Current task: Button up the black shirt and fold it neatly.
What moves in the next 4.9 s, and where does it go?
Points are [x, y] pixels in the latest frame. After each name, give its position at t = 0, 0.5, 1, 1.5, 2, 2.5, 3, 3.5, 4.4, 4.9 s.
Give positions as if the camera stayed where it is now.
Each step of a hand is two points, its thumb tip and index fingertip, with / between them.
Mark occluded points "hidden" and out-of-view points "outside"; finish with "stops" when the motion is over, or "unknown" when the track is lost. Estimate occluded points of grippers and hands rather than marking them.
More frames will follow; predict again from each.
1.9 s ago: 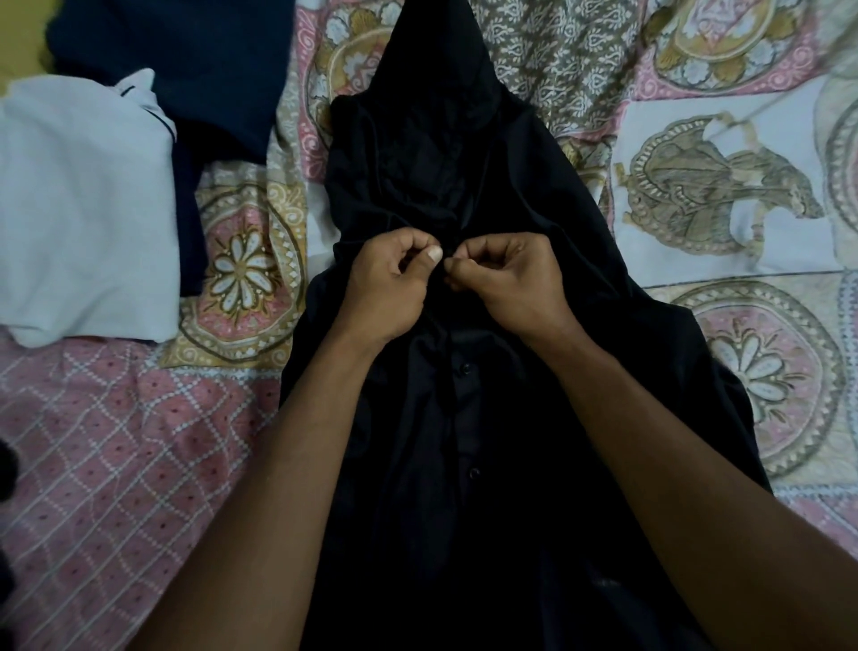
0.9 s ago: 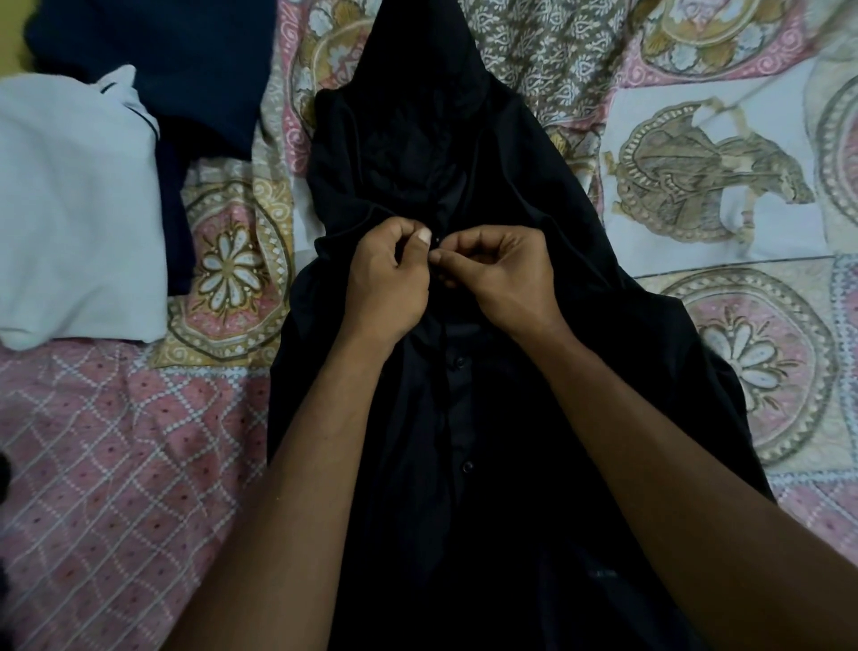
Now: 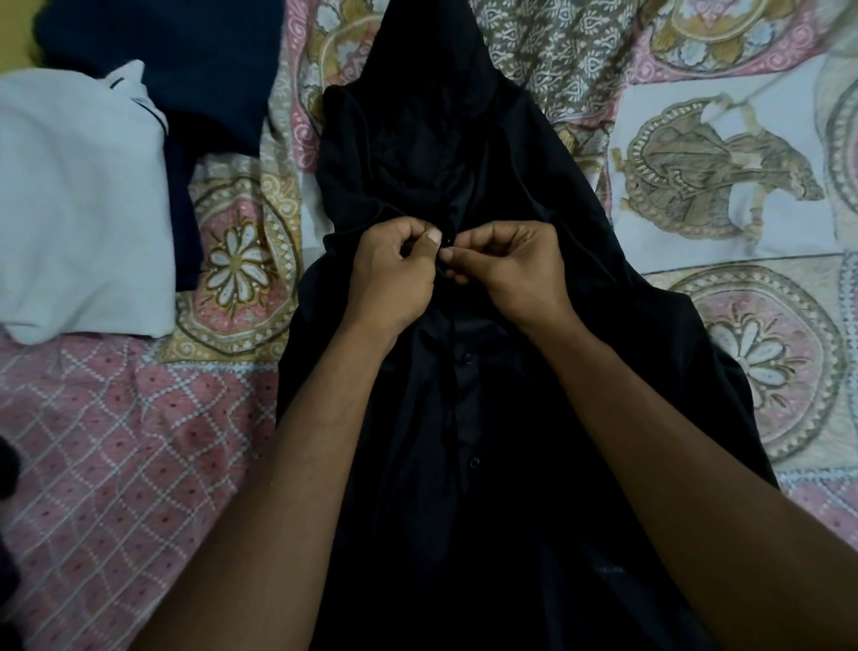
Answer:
left hand: [433, 227]/[448, 243] [432, 227]/[444, 240] [441, 231]/[460, 245] [441, 225]/[460, 243] [439, 223]/[454, 238] [445, 233]/[458, 251] [438, 229]/[448, 245] [442, 234]/[439, 236] [436, 243]/[438, 253] [360, 203]/[310, 198]
right hand: [443, 255]/[453, 255] [449, 255]/[458, 239] [450, 236]/[467, 241] [455, 220]/[470, 232] [456, 241]/[460, 246] [457, 250]/[456, 259] [448, 251]/[450, 261] [446, 244]/[448, 258] [447, 261]/[449, 264] [497, 172]/[542, 107]

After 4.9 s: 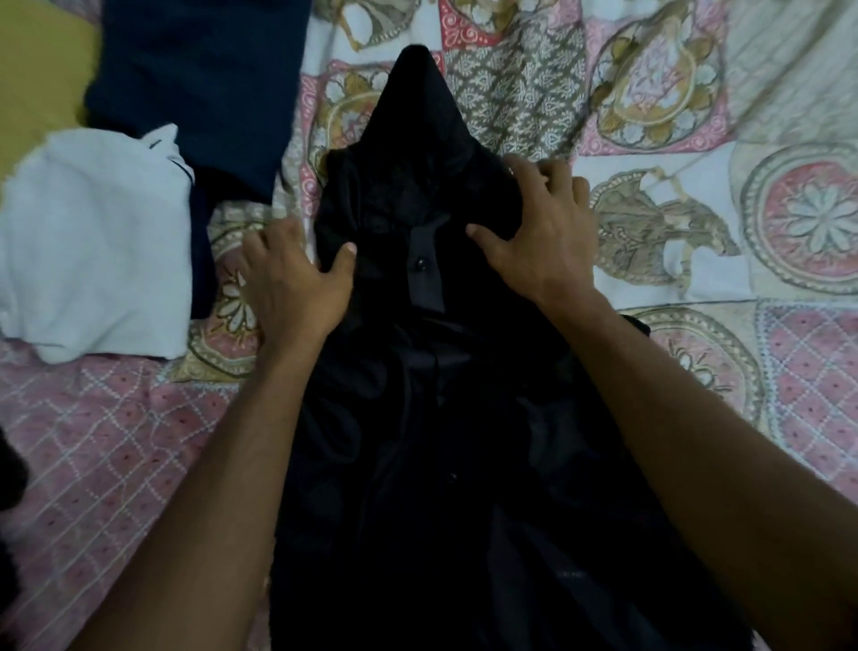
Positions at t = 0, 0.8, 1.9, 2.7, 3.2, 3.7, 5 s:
black button-up shirt: [456, 389] [480, 345] [513, 363] [518, 393] [523, 399] [544, 388] [499, 352]
left hand: [356, 246]/[313, 240] [170, 66]/[151, 57] [560, 169]/[517, 144] [539, 196]/[521, 192] [587, 124]/[568, 171] [606, 51]/[607, 94] [327, 150]/[310, 141]
right hand: [473, 224]/[510, 172] outside [728, 209]/[680, 190] [584, 216]/[563, 189] [662, 188]/[650, 161] [738, 227]/[730, 185] [669, 81]/[671, 95]

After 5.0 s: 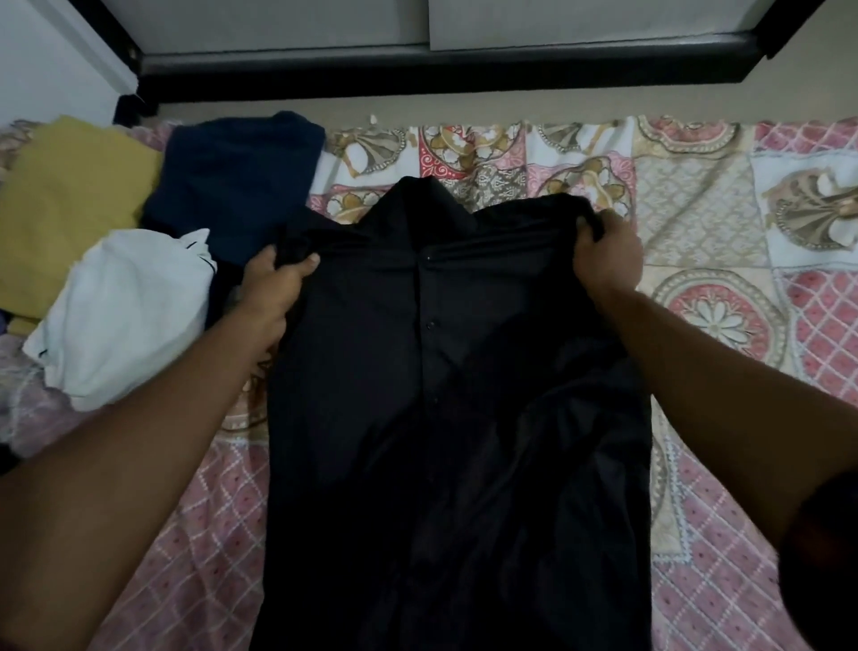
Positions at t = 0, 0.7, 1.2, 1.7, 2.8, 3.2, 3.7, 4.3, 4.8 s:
black button-up shirt: [449, 423] [453, 413] [436, 425] [428, 480] [351, 455] [355, 483] [347, 501] [328, 616] outside
left hand: [321, 257]/[310, 248] [519, 362]/[505, 307] [595, 534]/[561, 453] outside/[470, 589] outside outside/[350, 585] outside/[234, 611] outside outside
right hand: [582, 223]/[588, 229] [557, 259]/[568, 251] [597, 300]/[593, 289] [579, 253]/[565, 246] outside outside outside/[448, 603] outside outside

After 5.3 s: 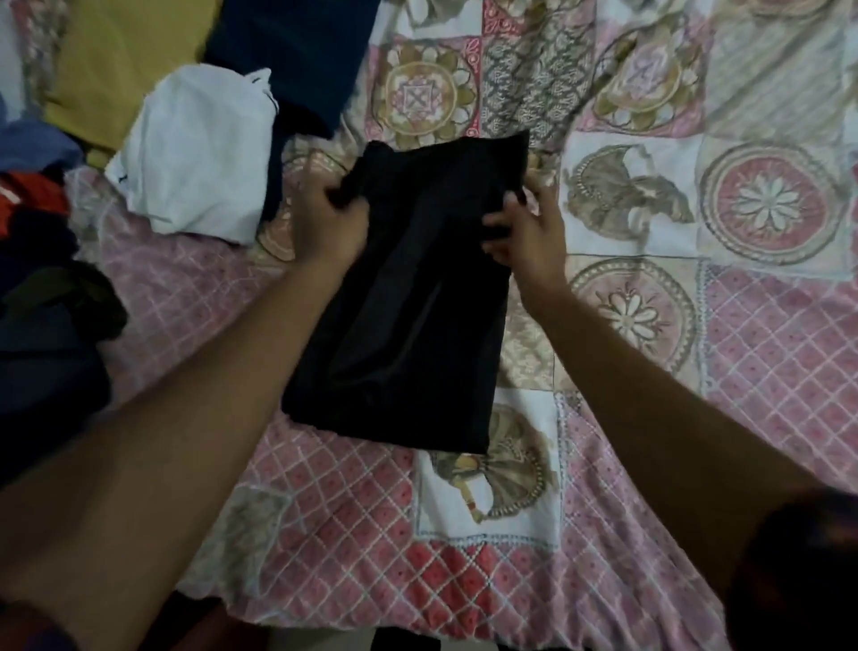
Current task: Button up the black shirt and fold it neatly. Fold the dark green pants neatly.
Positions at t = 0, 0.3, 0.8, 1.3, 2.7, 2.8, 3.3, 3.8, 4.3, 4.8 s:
black button-up shirt: [409, 295] [408, 274] [393, 278] [389, 328] [406, 280] [404, 265] [251, 103] outside [59, 24] [73, 19]
dark green short pants: [74, 295] [74, 295] [74, 295] [74, 295] [74, 295] [74, 295] [74, 295] [74, 295] [74, 295] outside
left hand: [361, 192]/[346, 184] [381, 322]/[374, 282] [349, 432]/[374, 374] [338, 322]/[353, 312] [389, 365]/[397, 300] [385, 347]/[398, 295] [193, 97]/[190, 78] outside [89, 123]/[96, 106] outside
right hand: [513, 197]/[518, 187] [388, 416]/[396, 343] [435, 421]/[419, 386] [460, 313]/[462, 310] [444, 364]/[429, 306] [443, 332]/[430, 294] [286, 18]/[272, 9] outside [148, 48]/[118, 27] outside

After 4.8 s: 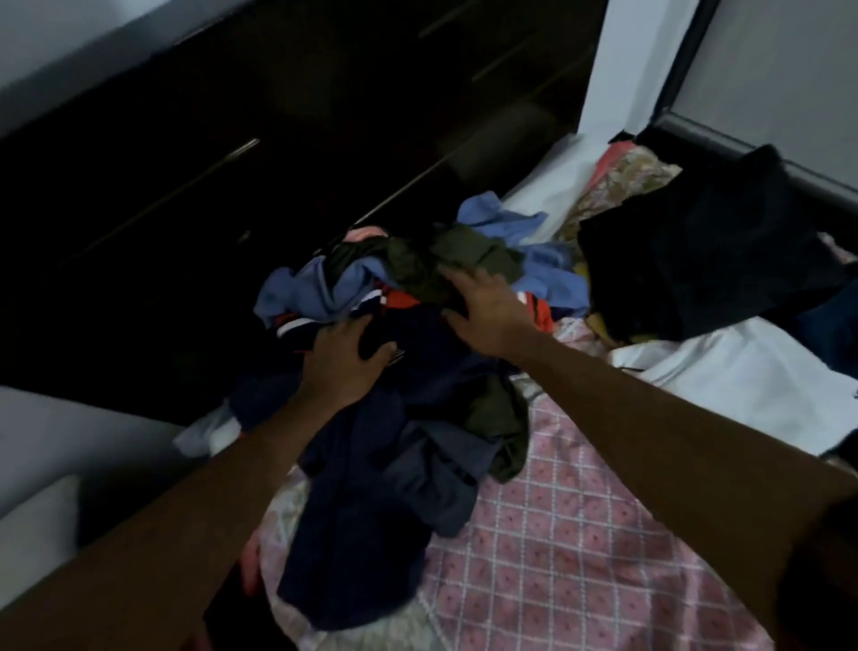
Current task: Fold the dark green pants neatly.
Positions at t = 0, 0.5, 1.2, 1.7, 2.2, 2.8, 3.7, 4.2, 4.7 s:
dark green short pants: [463, 258] [433, 274] [583, 589] outside outside hidden hidden hidden hidden
left hand: [395, 337]/[370, 320] [422, 350]/[384, 277] outside outside outside unknown
right hand: [447, 316]/[446, 263] [467, 270]/[466, 286] outside outside unknown

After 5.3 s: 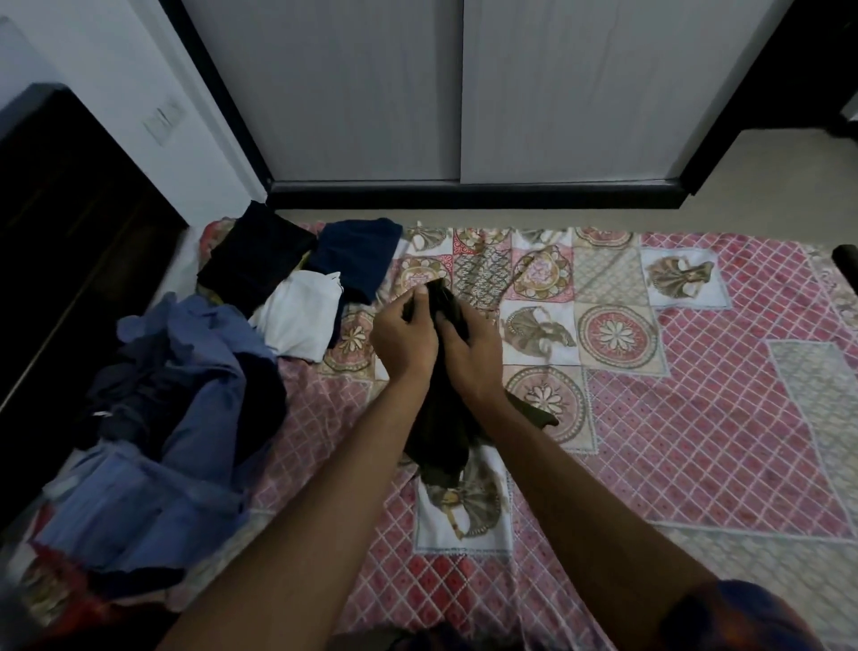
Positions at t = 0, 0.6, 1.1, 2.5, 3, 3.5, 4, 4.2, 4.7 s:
dark green short pants: [445, 396] [486, 393] [517, 433] [467, 435] [459, 412] [463, 416] [439, 385] [398, 362] [360, 300]
left hand: [419, 286]/[426, 299] [448, 374]/[430, 306] [451, 354]/[466, 330] [411, 425]/[412, 413] [448, 438]/[442, 410] [433, 475]/[450, 437] [393, 391]/[410, 382] [351, 351]/[370, 348] [356, 305]/[358, 305]
right hand: [443, 316]/[438, 303] [488, 360]/[474, 335] [551, 346]/[536, 327] [507, 424]/[496, 412] [489, 411]/[491, 392] [490, 494]/[479, 440] [478, 367]/[476, 361] [439, 317]/[436, 309] [398, 265]/[386, 259]

